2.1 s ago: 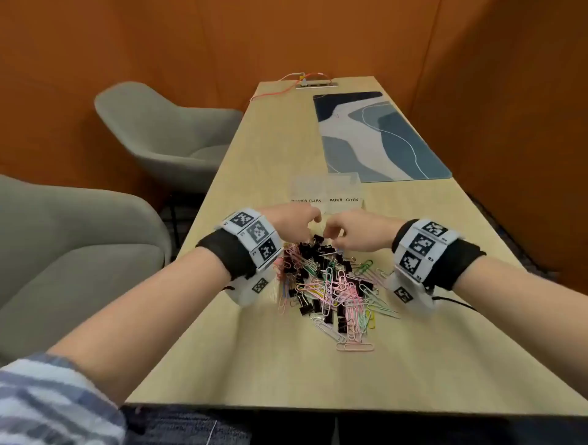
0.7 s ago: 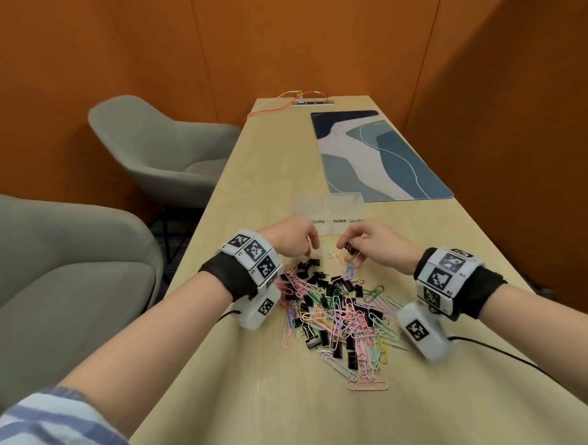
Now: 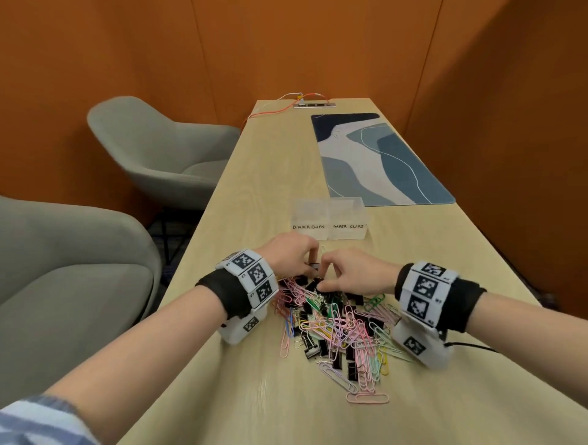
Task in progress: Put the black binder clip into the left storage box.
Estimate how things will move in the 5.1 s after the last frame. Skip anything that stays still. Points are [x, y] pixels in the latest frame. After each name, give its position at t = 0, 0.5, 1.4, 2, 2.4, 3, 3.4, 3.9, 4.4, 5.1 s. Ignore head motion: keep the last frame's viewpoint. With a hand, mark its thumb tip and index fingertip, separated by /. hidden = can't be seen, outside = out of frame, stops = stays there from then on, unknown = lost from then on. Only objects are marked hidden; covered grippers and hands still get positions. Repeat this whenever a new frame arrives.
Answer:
bunch of black binder clips: [339, 265] [331, 271] [354, 254] [330, 272] [332, 242] [335, 199] [321, 208] hidden hidden hidden
small black binder clip: [314, 267] [310, 264] [304, 265] [299, 266] [301, 253] [304, 232] [306, 218] stops
left hand: [318, 272]/[314, 259] [314, 270]/[317, 256] [297, 236]/[302, 247] [305, 273]/[303, 266] [307, 261]/[304, 262] [301, 197]/[307, 204] [293, 194]/[303, 199] [318, 285]/[320, 271] [322, 283]/[325, 270] [318, 262]/[333, 263]
right hand: [316, 286]/[320, 276] [335, 262]/[337, 268] [356, 250]/[349, 250] [330, 277]/[326, 271] [334, 257]/[345, 258] [323, 191]/[325, 196] [317, 199]/[315, 201] [339, 282]/[332, 277] [343, 280]/[335, 276] [357, 257]/[342, 255]

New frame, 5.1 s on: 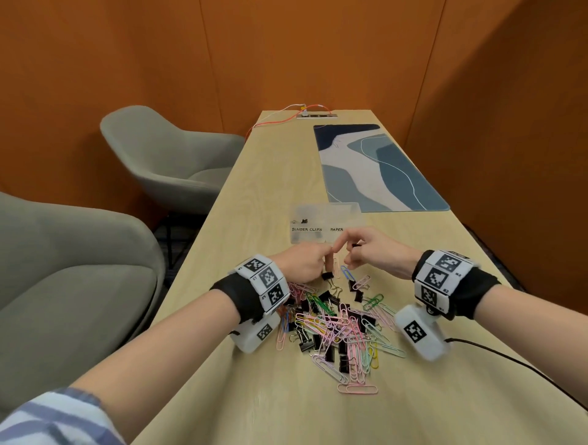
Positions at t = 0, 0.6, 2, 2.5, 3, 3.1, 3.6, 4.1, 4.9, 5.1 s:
bunch of black binder clips: [356, 245] [350, 279] hidden [365, 263] [353, 265] [351, 265] [340, 267] [358, 256] [358, 242] [346, 211]
left hand: [315, 262]/[329, 263] [333, 282]/[323, 267] [322, 267]/[309, 268] [333, 270]/[305, 272] [318, 246]/[308, 261] [314, 243]/[303, 254] [288, 251]/[293, 265] [303, 274]/[298, 269] [303, 273]/[303, 264] [312, 275]/[305, 262]
right hand: [351, 257]/[337, 255] [348, 286]/[348, 276] [346, 271]/[360, 272] [347, 258]/[356, 261] [333, 275]/[336, 283] [334, 277]/[327, 284] [325, 279]/[329, 277] [338, 251]/[343, 252] [349, 240]/[336, 242] [338, 210]/[330, 212]

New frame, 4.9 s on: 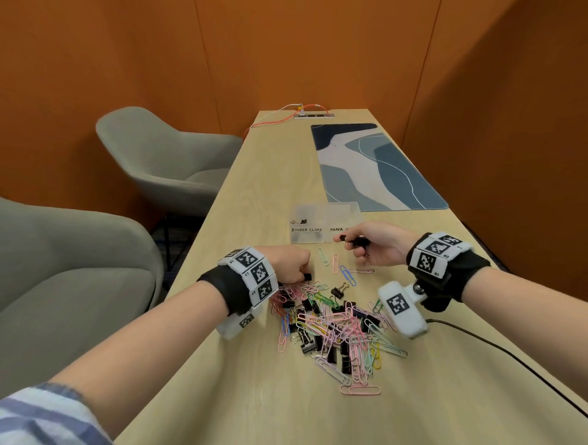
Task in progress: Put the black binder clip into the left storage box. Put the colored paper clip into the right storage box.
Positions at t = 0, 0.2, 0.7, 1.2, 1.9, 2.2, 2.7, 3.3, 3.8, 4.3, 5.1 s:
bunch of black binder clips: [358, 241] [345, 211] [310, 220] [310, 220] hidden hidden hidden hidden hidden hidden hidden
bunch of black binder clips: [308, 276] [311, 276] [310, 274] [310, 232] [302, 219] hidden hidden hidden hidden hidden hidden
left hand: [303, 273]/[303, 265] [312, 276]/[305, 262] [309, 278]/[295, 272] [312, 234]/[301, 234] [309, 197]/[302, 202] [298, 263]/[294, 258] [302, 276]/[304, 264] [289, 247]/[302, 255] [278, 261]/[281, 278] [273, 269]/[268, 281] [278, 275]/[268, 272]
right hand: [349, 240]/[336, 242] [337, 210]/[330, 212] [310, 194]/[311, 202] [348, 265]/[337, 264] [337, 287]/[326, 282] [344, 283]/[329, 283] [360, 277]/[342, 290] [342, 308]/[339, 299] [329, 297]/[365, 296] [326, 292]/[353, 300] [343, 277]/[347, 281]

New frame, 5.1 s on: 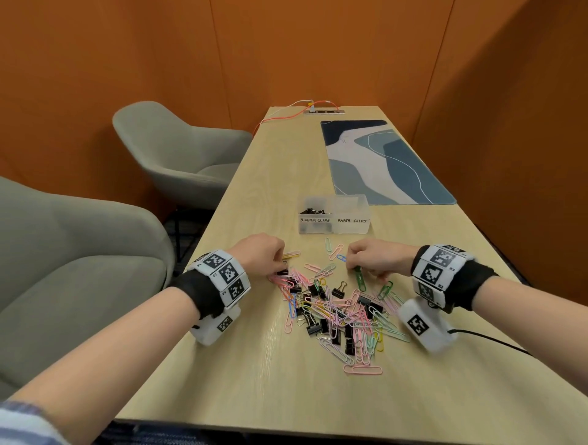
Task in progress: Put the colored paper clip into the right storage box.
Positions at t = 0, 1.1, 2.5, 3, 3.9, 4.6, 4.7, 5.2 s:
small black binder clip: [296, 289] [296, 289] [295, 289] [299, 281] [302, 282] [307, 276] stops
bunch of black binder clips: hidden [370, 271] hidden [323, 264] hidden hidden hidden [351, 247]
left hand: [286, 262]/[277, 260] [289, 262]/[285, 255] [289, 286]/[299, 275] [284, 266]/[299, 276] [293, 288]/[300, 272] [292, 281]/[297, 277] [294, 283]/[306, 265] [299, 280]/[304, 268]
right hand: [349, 266]/[352, 269] [366, 271]/[371, 270] [320, 285]/[310, 283] [321, 267]/[312, 265] [342, 290]/[336, 278] [334, 271]/[349, 268] [333, 267]/[347, 265] [344, 247]/[359, 247]

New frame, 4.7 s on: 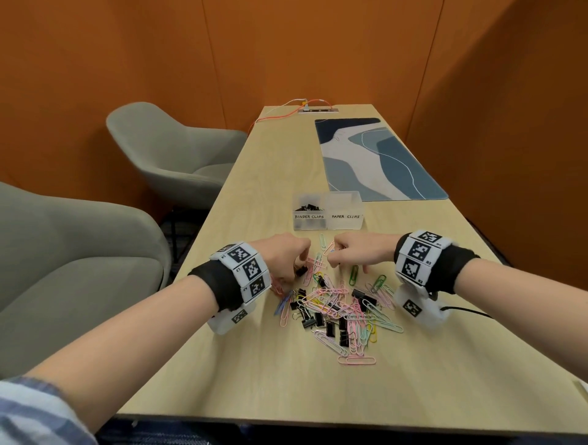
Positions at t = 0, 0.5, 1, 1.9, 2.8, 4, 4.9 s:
bunch of black binder clips: hidden [344, 242] [317, 192] hidden hidden hidden hidden
left hand: [289, 278]/[301, 261] [294, 276]/[299, 264] [303, 203]/[297, 200] [317, 289]/[330, 279] [332, 264]/[342, 269] [362, 297]/[351, 280] [350, 274]/[334, 255]
right hand: [327, 262]/[341, 259] [337, 242]/[352, 241] [311, 191]/[320, 195] [349, 295]/[343, 289] [390, 278]/[382, 300] [370, 268]/[371, 269] [359, 254]/[372, 263]

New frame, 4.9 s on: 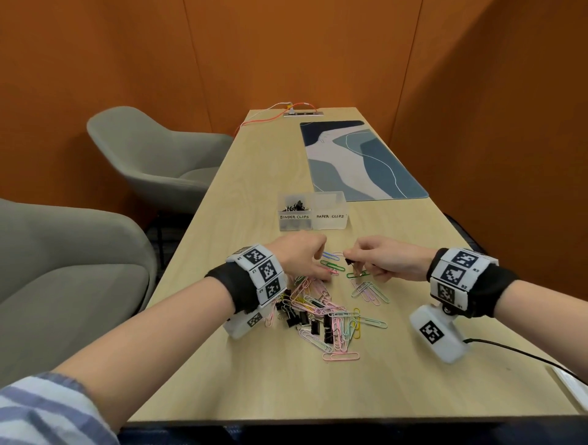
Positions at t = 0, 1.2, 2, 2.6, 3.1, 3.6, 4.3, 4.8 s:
bunch of black binder clips: [350, 261] hidden [299, 265] [326, 203] [294, 204] [291, 208] hidden hidden
large black binder clip: hidden [292, 319] [292, 319] [292, 319] [292, 319] [292, 319] [292, 319] [286, 308]
left hand: [333, 272]/[318, 254] [265, 269]/[261, 270] [277, 253]/[269, 255] [291, 195]/[287, 202] [279, 190]/[283, 197] [283, 312]/[290, 289] [274, 287]/[286, 285] [277, 290]/[282, 275]
right hand: [341, 252]/[354, 261] [276, 294]/[278, 289] [285, 283]/[285, 278] [318, 200]/[321, 202] [294, 191]/[295, 197] [306, 283]/[299, 286] [324, 257]/[317, 252] [288, 309]/[279, 294]

